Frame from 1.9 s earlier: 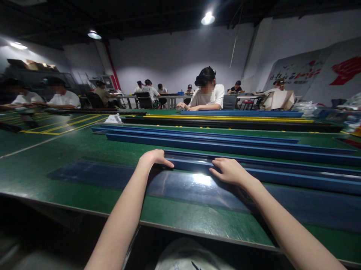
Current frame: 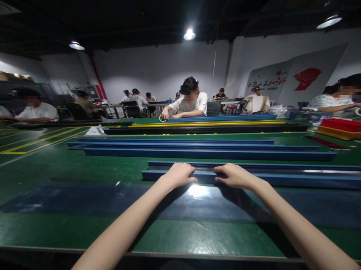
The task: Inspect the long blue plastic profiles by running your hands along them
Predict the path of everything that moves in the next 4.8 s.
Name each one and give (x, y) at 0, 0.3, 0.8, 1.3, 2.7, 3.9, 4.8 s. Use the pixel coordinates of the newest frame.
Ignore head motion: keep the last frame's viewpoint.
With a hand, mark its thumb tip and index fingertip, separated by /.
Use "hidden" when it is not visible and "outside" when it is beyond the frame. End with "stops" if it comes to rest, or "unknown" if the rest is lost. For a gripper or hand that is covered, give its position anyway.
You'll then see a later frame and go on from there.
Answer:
long blue plastic channel profile: (259, 176) (261, 177) (263, 176) (252, 174) (225, 170) (199, 164) (200, 159)
left hand: (197, 180)/(191, 177) (208, 181)/(203, 177) (206, 178)/(203, 176) (191, 176)/(190, 173) (207, 173)/(206, 169) (196, 161)/(189, 161) (184, 147)/(181, 149)
right hand: (216, 178)/(218, 179) (222, 178)/(222, 180) (231, 177)/(232, 180) (236, 175)/(239, 178) (219, 171)/(222, 171) (218, 165)/(221, 165) (217, 150)/(219, 149)

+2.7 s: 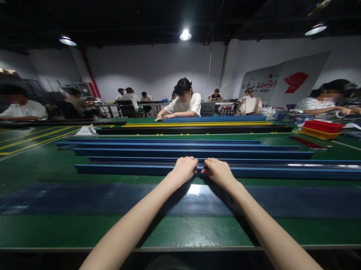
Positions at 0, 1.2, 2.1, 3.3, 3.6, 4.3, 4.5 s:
long blue plastic channel profile: (212, 169) (189, 163) (190, 159) (181, 151) (180, 150) (187, 152) (188, 153)
left hand: (194, 171)/(193, 168) (184, 160)/(179, 160) (174, 147)/(172, 148) (170, 141)/(169, 142) (170, 140)/(169, 142) (171, 141)/(170, 144) (172, 142)/(170, 145)
right hand: (206, 169)/(208, 170) (206, 164)/(209, 164) (205, 150)/(208, 149) (202, 140)/(204, 143) (203, 139)/(205, 143) (206, 143)/(207, 145) (206, 143)/(207, 146)

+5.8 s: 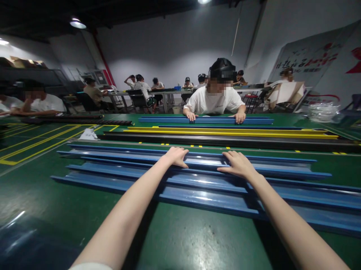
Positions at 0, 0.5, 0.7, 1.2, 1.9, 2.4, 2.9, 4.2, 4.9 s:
long blue plastic channel profile: (183, 160) (186, 158) (172, 173) (148, 203) (136, 219) (140, 226) (142, 224) (138, 218) (135, 221)
left hand: (188, 169)/(187, 155) (171, 177)/(171, 158) (163, 202)/(164, 176) (140, 263)/(147, 220) outside/(168, 234) outside/(238, 251) outside/(222, 250) (211, 256)/(202, 241) (206, 261)/(201, 241)
right hand: (218, 168)/(222, 156) (215, 179)/(225, 158) (215, 208)/(225, 181) outside/(213, 232) outside/(225, 252) outside/(269, 262) outside/(254, 255) outside/(264, 250) outside/(264, 258)

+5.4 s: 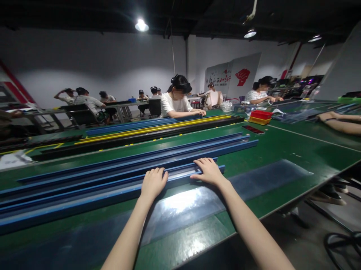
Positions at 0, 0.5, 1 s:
long blue plastic channel profile: (110, 194) (104, 197) (102, 199)

